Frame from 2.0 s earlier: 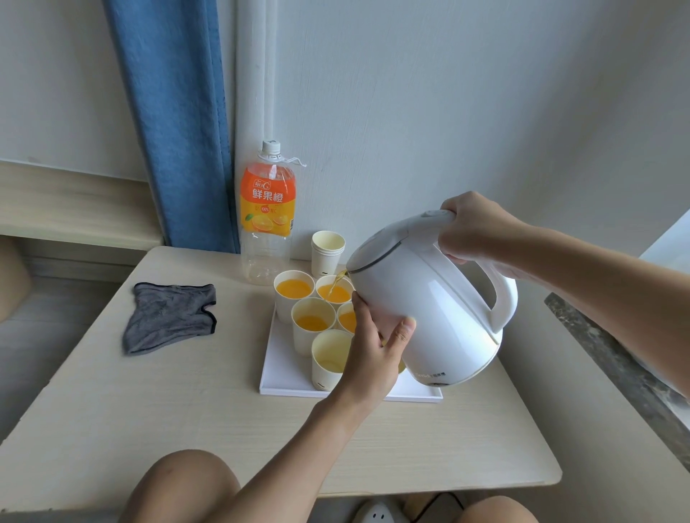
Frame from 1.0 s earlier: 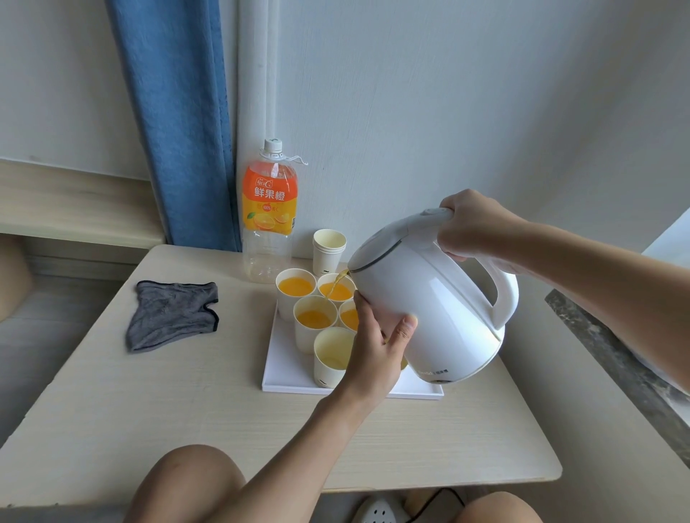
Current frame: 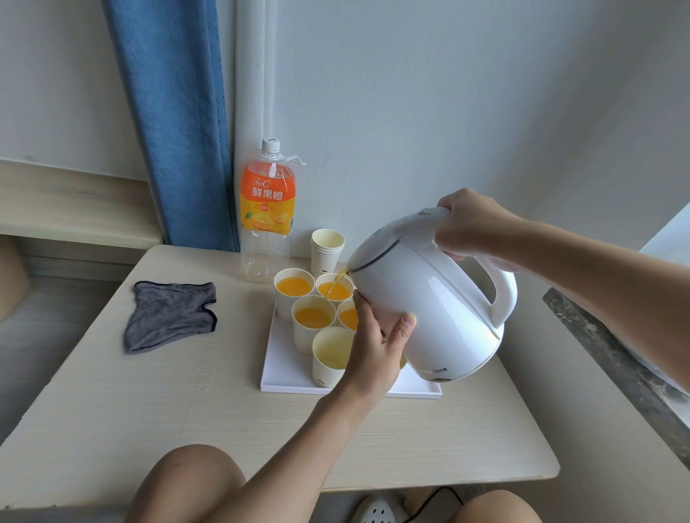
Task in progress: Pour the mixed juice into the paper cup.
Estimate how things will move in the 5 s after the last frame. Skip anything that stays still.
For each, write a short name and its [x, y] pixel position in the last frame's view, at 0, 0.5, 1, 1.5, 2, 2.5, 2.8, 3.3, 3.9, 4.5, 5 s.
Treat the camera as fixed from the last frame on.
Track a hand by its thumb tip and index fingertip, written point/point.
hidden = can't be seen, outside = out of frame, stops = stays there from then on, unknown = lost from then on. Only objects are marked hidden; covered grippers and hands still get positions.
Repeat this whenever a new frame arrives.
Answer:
white electric kettle: [429, 295] [428, 294] [427, 293] [429, 290] [459, 335] [446, 355] [445, 355] [459, 361] [465, 364] stops
left hand: [408, 314]/[378, 280] [406, 313]/[375, 279] [406, 312]/[373, 280] [415, 304]/[367, 268] [437, 355]/[399, 310] [428, 370]/[396, 342] [433, 370]/[400, 346] [450, 376]/[411, 348] [452, 378]/[419, 353] stops
right hand: [465, 242]/[444, 236] [463, 240]/[444, 235] [462, 239]/[445, 233] [476, 242]/[460, 233] [517, 289]/[497, 277] [496, 308]/[473, 295] [487, 309]/[465, 295] [500, 317]/[479, 301] [501, 319]/[483, 300] [498, 317]/[479, 300] [498, 318]/[477, 300]

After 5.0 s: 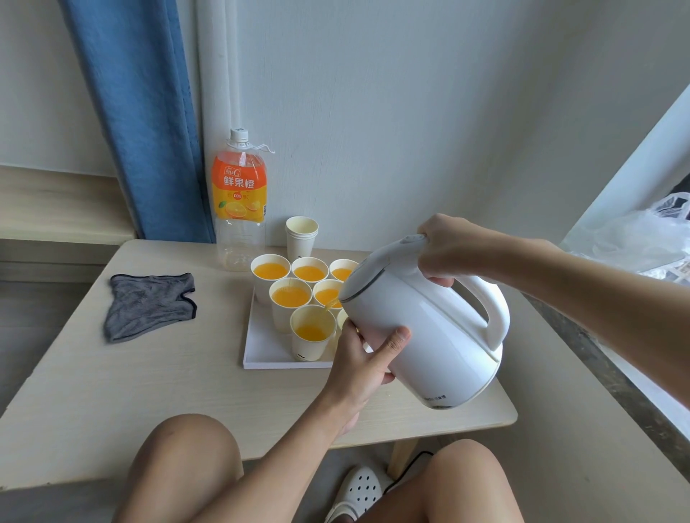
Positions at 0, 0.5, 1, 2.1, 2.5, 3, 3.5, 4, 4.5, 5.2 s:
white electric kettle: [423, 320] [421, 319] [423, 320] [422, 318] [421, 317] [421, 318] [421, 317] [421, 317] [424, 319] [454, 328]
left hand: [412, 329]/[385, 316] [410, 330]/[384, 315] [410, 328]/[382, 315] [407, 326]/[381, 313] [407, 326]/[380, 313] [406, 326]/[382, 313] [408, 325]/[381, 312] [407, 325]/[383, 312] [415, 324]/[379, 308] [439, 331]/[408, 316]
right hand: [448, 278]/[431, 264] [447, 278]/[432, 262] [446, 279]/[432, 263] [444, 277]/[430, 262] [443, 276]/[429, 260] [440, 275]/[425, 261] [441, 275]/[428, 260] [441, 274]/[427, 259] [454, 279]/[441, 266] [478, 288]/[464, 275]

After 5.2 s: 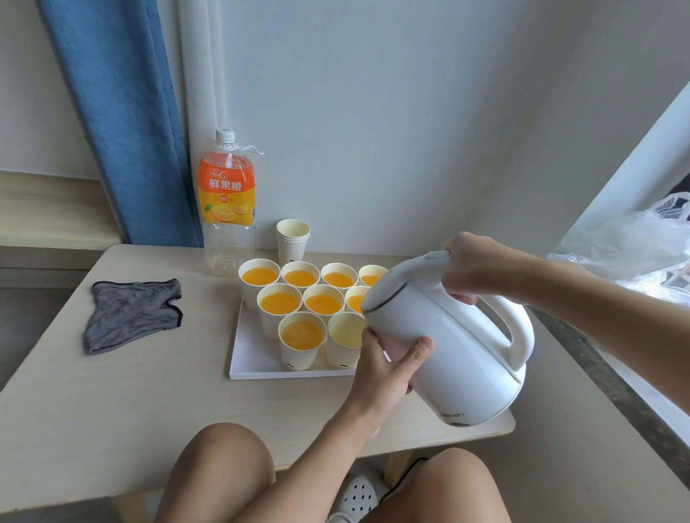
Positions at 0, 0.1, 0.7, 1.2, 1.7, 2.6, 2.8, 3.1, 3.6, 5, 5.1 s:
right hand: [470, 294]/[456, 281] [468, 294]/[453, 282] [466, 295]/[453, 281] [464, 292]/[452, 280] [463, 292]/[452, 279] [461, 291]/[451, 280] [462, 290]/[451, 278] [461, 288]/[450, 276] [460, 289]/[448, 278] [453, 284]/[441, 275] [452, 284]/[440, 274]

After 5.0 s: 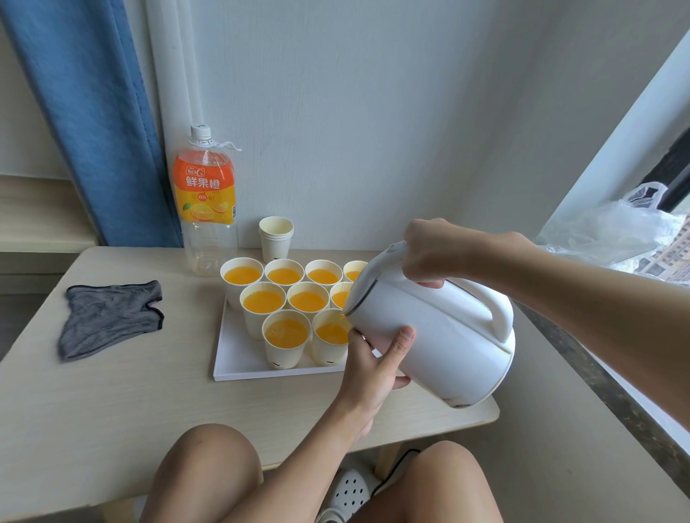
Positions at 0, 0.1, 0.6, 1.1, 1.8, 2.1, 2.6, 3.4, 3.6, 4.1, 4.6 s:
white electric kettle: [431, 325] [431, 325] [430, 324] [430, 323] [431, 326] [419, 312] [387, 305] [374, 306] [377, 307] [364, 286] [344, 268]
left hand: [413, 327]/[386, 318] [414, 328]/[387, 317] [412, 327]/[387, 317] [412, 325]/[388, 316] [416, 330]/[387, 317] [399, 317]/[372, 297] [373, 316]/[341, 300] [357, 317]/[334, 310] [360, 318]/[338, 309] [350, 294]/[321, 282] [328, 277]/[308, 272]
right hand: [435, 278]/[424, 268] [435, 278]/[422, 267] [433, 277]/[422, 268] [432, 277]/[421, 268] [444, 281]/[435, 272] [448, 268]/[432, 257] [411, 260]/[390, 249] [382, 257]/[364, 248] [385, 258]/[368, 249] [387, 241]/[370, 232] [349, 223]/[335, 216]

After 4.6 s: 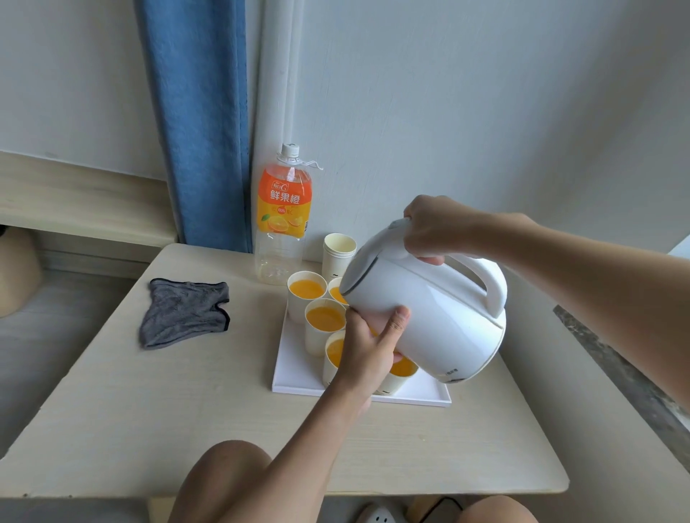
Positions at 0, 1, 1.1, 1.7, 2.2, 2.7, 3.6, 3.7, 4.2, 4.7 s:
white electric kettle: [425, 301] [434, 297] [443, 300] [460, 304] [465, 307] [501, 323] [518, 331] [518, 331] [519, 330] [520, 321]
left hand: [405, 308]/[381, 297] [418, 302]/[385, 287] [421, 306]/[392, 291] [436, 310]/[415, 308] [442, 311]/[419, 305] [475, 324]/[448, 311] [491, 333]/[467, 325] [492, 332]/[468, 325] [494, 332]/[469, 325] [502, 326]/[472, 308]
right hand: [440, 257]/[423, 247] [465, 261]/[450, 247] [468, 260]/[454, 247] [466, 259]/[449, 249] [473, 260]/[457, 252] [527, 286]/[510, 272] [526, 289]/[511, 279] [526, 289]/[511, 279] [527, 288]/[513, 279] [555, 286]/[539, 275]

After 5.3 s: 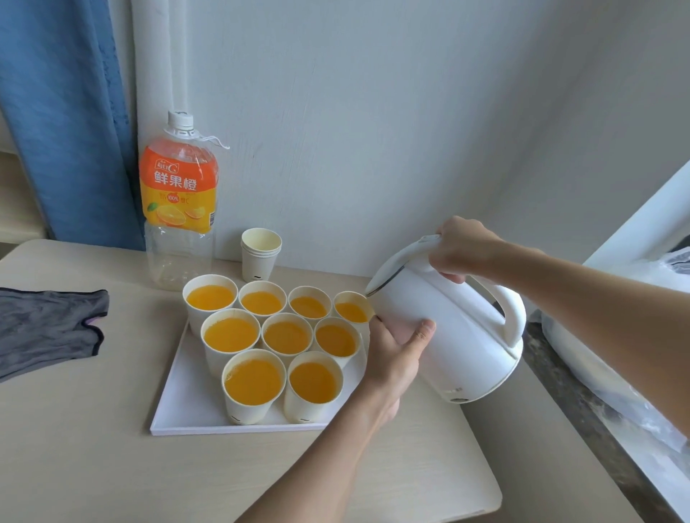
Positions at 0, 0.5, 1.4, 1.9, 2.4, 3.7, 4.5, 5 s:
white electric kettle: [446, 317] [445, 309] [446, 311] [445, 311] [423, 299] [399, 291] [400, 286] [356, 274]
left hand: [430, 320]/[403, 311] [430, 313]/[405, 307] [430, 315]/[406, 314] [428, 313]/[403, 308] [407, 307]/[378, 296] [391, 299]/[364, 297] [389, 293]/[359, 288] [346, 287]/[317, 282]
right hand: [461, 275]/[449, 268] [454, 265]/[442, 258] [451, 266]/[439, 260] [455, 265]/[443, 259] [442, 257]/[424, 246] [393, 243]/[379, 238] [410, 242]/[397, 231] [346, 220]/[334, 219]

